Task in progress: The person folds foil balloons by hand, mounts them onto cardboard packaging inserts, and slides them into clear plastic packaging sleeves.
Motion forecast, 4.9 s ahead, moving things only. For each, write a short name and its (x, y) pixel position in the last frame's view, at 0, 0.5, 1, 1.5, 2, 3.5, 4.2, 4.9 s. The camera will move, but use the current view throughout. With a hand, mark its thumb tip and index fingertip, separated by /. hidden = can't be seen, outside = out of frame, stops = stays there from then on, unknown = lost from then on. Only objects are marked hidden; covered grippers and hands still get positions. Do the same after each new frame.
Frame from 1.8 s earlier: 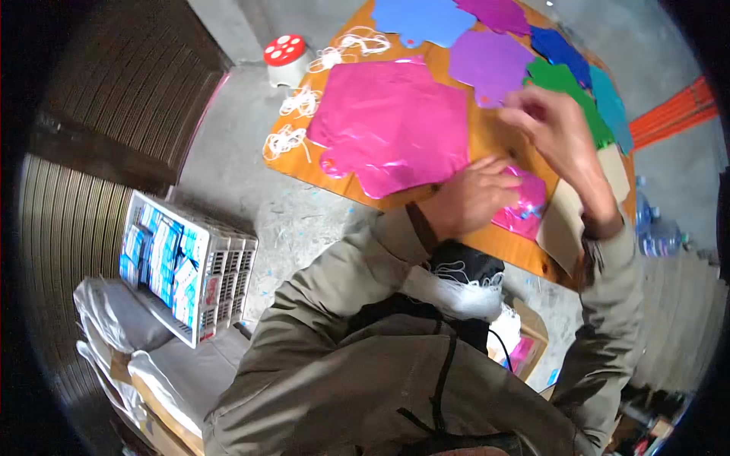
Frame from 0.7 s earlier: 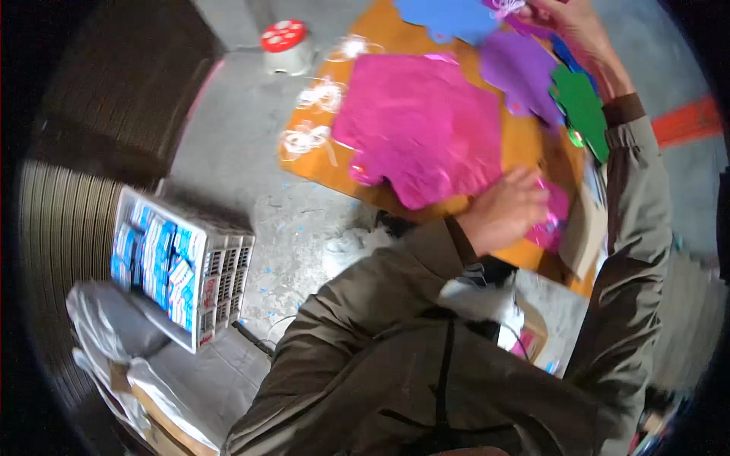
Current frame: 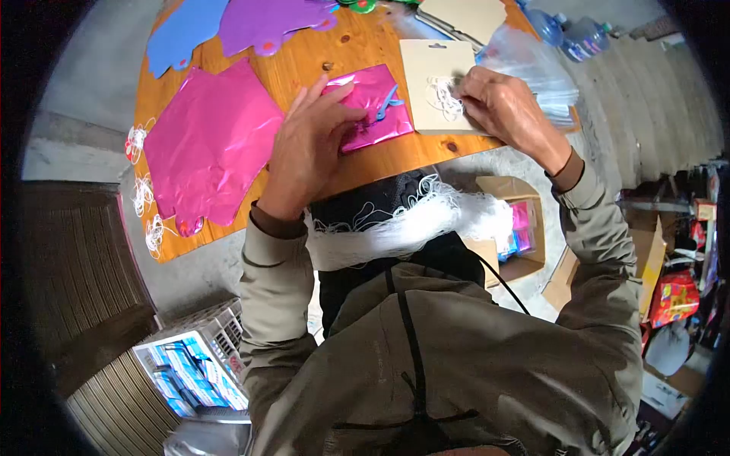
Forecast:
folded pink foil balloon: (367, 107) (372, 109) (365, 144) (401, 138) (448, 129) (451, 98) (457, 102) (459, 111)
cardboard insert with blue barcode flap: (439, 85) (439, 85) (439, 85) (439, 85) (439, 85) (439, 85) (439, 85) (462, 103)
left hand: (351, 123)/(359, 111) (351, 123)/(360, 112) (351, 186)/(354, 170) (382, 176)/(371, 133) (426, 139)/(433, 148) (444, 85)/(438, 84) (444, 119)/(466, 84) (446, 136)/(472, 105)
right hand: (470, 102)/(461, 91) (509, 90)/(504, 73) (368, 190)/(360, 149) (423, 126)/(406, 116) (480, 122)/(465, 106) (473, 87)/(474, 102) (470, 91)/(474, 98) (487, 156)/(487, 145)

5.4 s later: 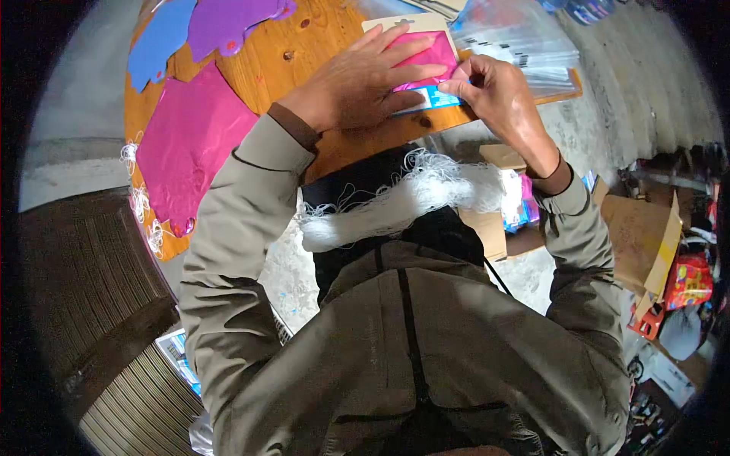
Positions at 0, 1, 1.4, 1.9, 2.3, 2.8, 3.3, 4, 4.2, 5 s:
folded pink foil balloon: (422, 62) (439, 109) (425, 122) (422, 127) (406, 108) (405, 110) (403, 109) (405, 109) (407, 109) (418, 120)
cardboard insert with blue barcode flap: (415, 62) (410, 108) (414, 111) (408, 111) (399, 113) (385, 118) (387, 116) (402, 116) stops
left hand: (417, 95)/(442, 70) (429, 120)/(456, 105) (440, 116)/(445, 109) (445, 114)/(449, 104) (381, 89)/(395, 45) (353, 124)/(368, 100) (353, 112)/(344, 111) (367, 108)/(352, 128) (375, 103)/(350, 134) (413, 120)/(443, 93)
right hand: (446, 79)/(465, 82) (427, 136)/(416, 150) (427, 135)/(415, 148) (425, 130)/(414, 141) (425, 129)/(416, 145) (425, 133)/(414, 149) (424, 135)/(413, 149) (420, 134)/(408, 150) (420, 134)/(408, 150) (420, 133)/(406, 144)

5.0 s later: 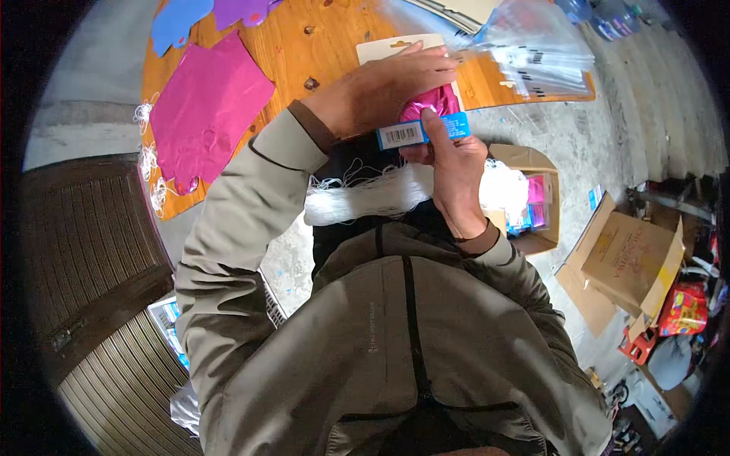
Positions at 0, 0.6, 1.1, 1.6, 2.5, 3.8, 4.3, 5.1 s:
folded pink foil balloon: (429, 100) (417, 90) (414, 89) (411, 89) (412, 96) (402, 143) (385, 153) (412, 140)
cardboard insert with blue barcode flap: (413, 92) (411, 93) (409, 90) (408, 90) (408, 98) (399, 141) (381, 152) (410, 137)
left hand: (424, 100)/(456, 76) (378, 105)/(413, 85) (366, 121)/(389, 108) (362, 124)/(397, 110) (357, 136)/(385, 120) (353, 150)/(362, 148) (338, 156)/(349, 168) (394, 150)/(398, 163)
right hand: (430, 112)/(415, 123) (428, 112)/(417, 128) (429, 111)/(417, 127) (428, 111)/(416, 127) (428, 118)/(417, 134) (426, 173)/(412, 179) (407, 180)/(398, 184) (433, 161)/(423, 181)

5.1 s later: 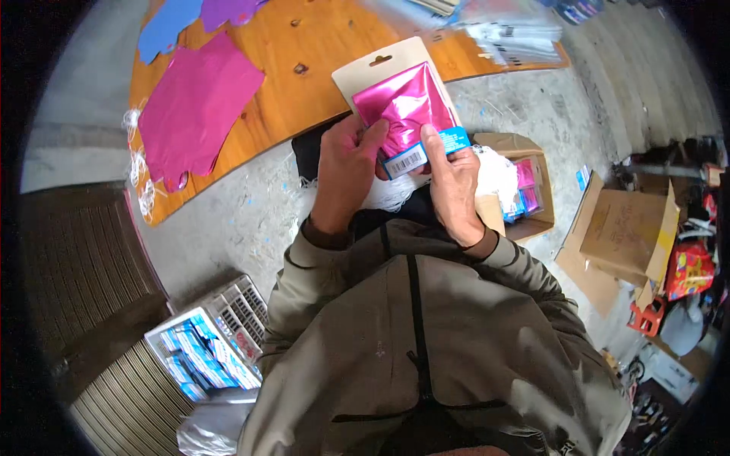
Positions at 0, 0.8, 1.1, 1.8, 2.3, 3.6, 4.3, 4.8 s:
folded pink foil balloon: (403, 109) (495, 113) (494, 120) (480, 117) (464, 117) (465, 120) (469, 122) (463, 124)
cardboard insert with blue barcode flap: (400, 107) (492, 108) (490, 114) (476, 112) (461, 112) (461, 115) (465, 116) (459, 118)
left hand: (387, 119)/(391, 134) (500, 17)/(505, 2) (457, 11)/outside (376, 5)/outside outside outside (502, 9)/(498, 2) (509, 4)/outside
right hand: (426, 127)/(418, 150) (512, 119)/(501, 119) (507, 127)/(498, 123) (496, 118)/(489, 117) (481, 115)/(475, 117) (479, 124)/(475, 111) (481, 125)/(479, 109) (475, 127)/(474, 111)

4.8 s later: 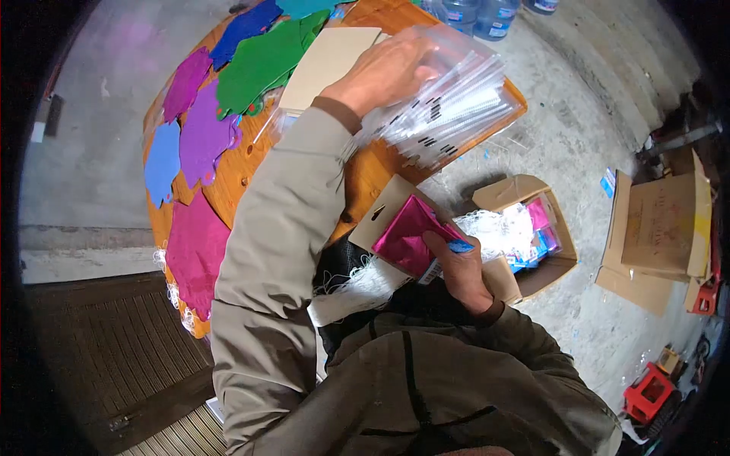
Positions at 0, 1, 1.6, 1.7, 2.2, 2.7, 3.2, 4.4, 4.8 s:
clear plastic sleeve: hidden hidden hidden hidden hidden (415, 89) (410, 93) (385, 108) (372, 106)
left hand: (427, 69)/(434, 45) (434, 51)/(431, 49) (434, 55)/(431, 52) (434, 54)/(431, 51) (436, 59)/(432, 53) (435, 70)/(434, 59) (433, 73)/(429, 67) (425, 67)/(426, 63) (423, 45)/(420, 43)
right hand: (425, 237)/(425, 214) (421, 239)/(419, 223) (419, 241)/(417, 225) (419, 241)/(417, 224) (421, 240)/(417, 225) (422, 240)/(418, 224) (422, 239)/(417, 227) (421, 241)/(418, 221) (419, 244)/(416, 233)

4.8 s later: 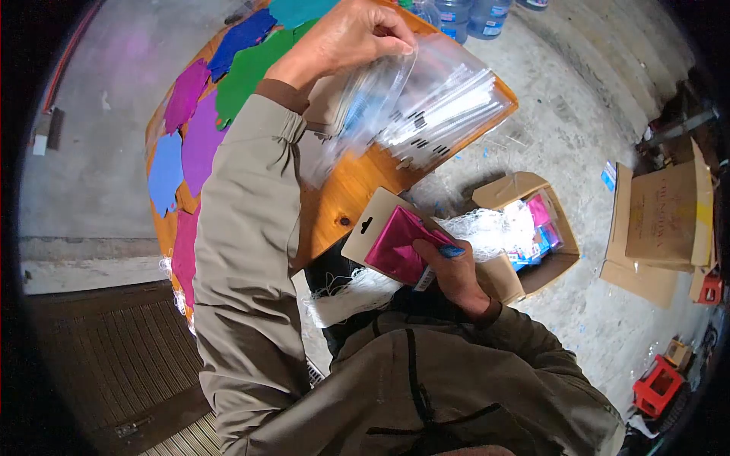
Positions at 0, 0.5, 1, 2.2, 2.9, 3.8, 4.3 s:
folded pink foil balloon: (404, 245) (400, 249) (402, 251) (397, 262) (416, 249) (384, 274) (387, 282)
cardboard insert with blue barcode flap: (398, 242) (394, 245) (396, 248) (391, 259) (410, 244) (380, 274) (382, 282)
clear plastic sleeve: (363, 112) (358, 118) (365, 101) (257, 137) (263, 239) (267, 239) (271, 243)
left hand: (409, 50)/(406, 48) (411, 50)/(402, 50) (436, 16)/(431, 12) (207, 93)/(216, 90) (278, 257)/(271, 245) (302, 243)/(296, 243) (312, 255)/(306, 250)
right hand: (416, 244)/(413, 233) (413, 247)/(408, 233) (413, 250)/(410, 231) (413, 262)/(411, 252) (429, 249)/(429, 239) (390, 268)/(391, 256) (390, 277)/(391, 260)

